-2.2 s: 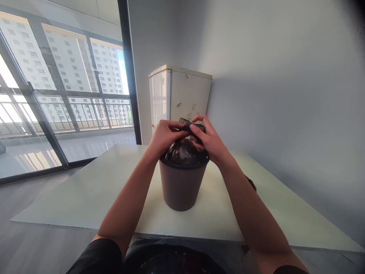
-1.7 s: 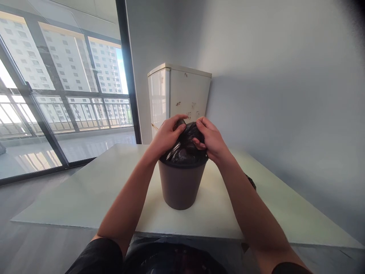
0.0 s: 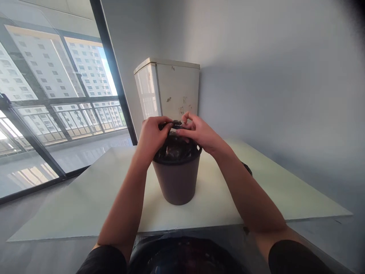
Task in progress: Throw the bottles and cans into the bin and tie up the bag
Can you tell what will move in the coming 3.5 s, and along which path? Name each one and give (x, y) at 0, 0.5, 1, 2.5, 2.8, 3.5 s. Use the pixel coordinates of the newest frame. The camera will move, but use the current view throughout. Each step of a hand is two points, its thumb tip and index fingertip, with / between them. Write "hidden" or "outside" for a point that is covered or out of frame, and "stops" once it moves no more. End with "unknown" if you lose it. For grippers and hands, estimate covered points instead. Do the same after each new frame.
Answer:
mauve plastic trash bin: (177, 178) (177, 178) (177, 178) (177, 178) (180, 178) (181, 168)
filled black trash bag: (176, 148) (178, 149) (179, 147) (179, 144) (178, 142) (184, 133)
left hand: (173, 125)/(174, 128) (184, 131)/(174, 143) (164, 134)/(163, 133) (172, 130)/(174, 133) (165, 143)/(170, 144) (164, 143)/(169, 139)
right hand: (174, 131)/(185, 127) (177, 140)/(182, 138) (189, 132)/(205, 133) (175, 124)/(178, 128) (169, 124)/(173, 123) (174, 113)/(176, 116)

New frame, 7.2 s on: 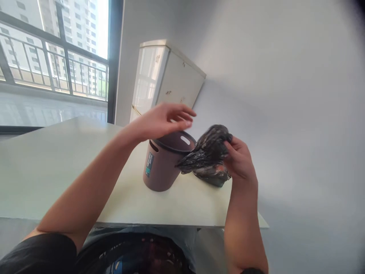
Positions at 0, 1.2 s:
empty black bin liner: (209, 149) (201, 140)
right hand: (223, 140)/(218, 139) (223, 104)/(214, 109)

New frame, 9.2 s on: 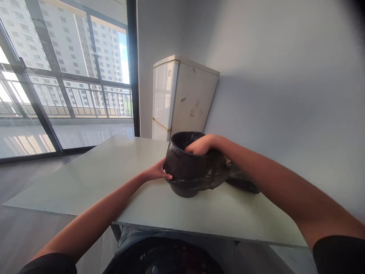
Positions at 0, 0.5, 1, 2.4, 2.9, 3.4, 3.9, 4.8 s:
mauve plastic trash bin: (188, 174) (186, 171) (184, 172) (189, 170) (188, 171) (187, 171) (186, 172) (189, 158)
empty black bin liner: (195, 162) (191, 158) (192, 156) (195, 152) (196, 154) (193, 156) (193, 157) (191, 138)
left hand: (174, 178)/(177, 158) (170, 173)/(172, 146) (166, 166)/(167, 143) (172, 169)/(175, 151) (172, 169)/(175, 151) (170, 167)/(174, 150) (168, 164)/(173, 148) (167, 156)/(171, 155)

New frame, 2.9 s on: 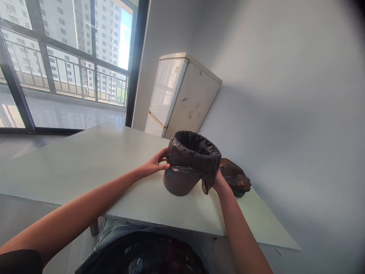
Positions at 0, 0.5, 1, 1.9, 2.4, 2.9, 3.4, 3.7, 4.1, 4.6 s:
mauve plastic trash bin: (186, 170) (185, 169) (184, 171) (189, 157) (208, 146) (219, 149) (223, 152) stops
filled black trash bag: (235, 178) (235, 178) (235, 178) (235, 178) (235, 178) (235, 178) (227, 178) (222, 178) (187, 165) (183, 163)
empty black bin liner: (195, 155) (193, 156) (191, 157) (192, 139) (211, 135) (223, 141) (227, 142) stops
left hand: (170, 166)/(174, 149) (168, 164)/(173, 147) (167, 160)/(172, 145) (164, 153)/(168, 152) (166, 154)/(168, 155) (166, 155)/(167, 156) (170, 162)/(170, 163) (178, 167)/(178, 168) (172, 159)/(173, 151) (169, 160)/(170, 161)
right hand: (206, 158)/(202, 163) (186, 154)/(188, 154) unknown

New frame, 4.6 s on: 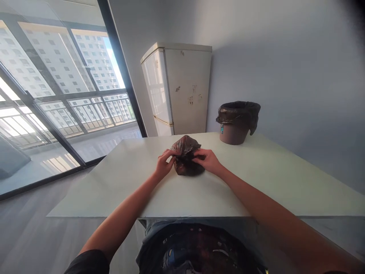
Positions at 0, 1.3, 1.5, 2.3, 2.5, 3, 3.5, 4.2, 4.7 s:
filled black trash bag: (187, 156) (188, 156) (186, 158) (194, 159) (193, 159) (190, 159) (191, 160) (193, 161) (190, 163)
clear water bottle with teal cap: hidden hidden hidden (199, 154) (199, 154) (199, 154) (190, 156) (205, 143) (190, 153)
left hand: (176, 157)/(178, 157) (160, 147)/(158, 150) (154, 145)/(152, 149) (175, 158)/(178, 160) (179, 158)/(180, 154) (178, 159)/(182, 158) (175, 164)/(178, 167) (177, 162)/(179, 159) (175, 162)/(174, 148)
right hand: (193, 159)/(193, 158) (204, 154)/(201, 156) (208, 150)/(206, 152) (205, 159)/(200, 150) (204, 164)/(197, 149) (205, 164)/(196, 162) (205, 165)/(195, 157) (218, 137)/(215, 134) (208, 145)/(203, 140)

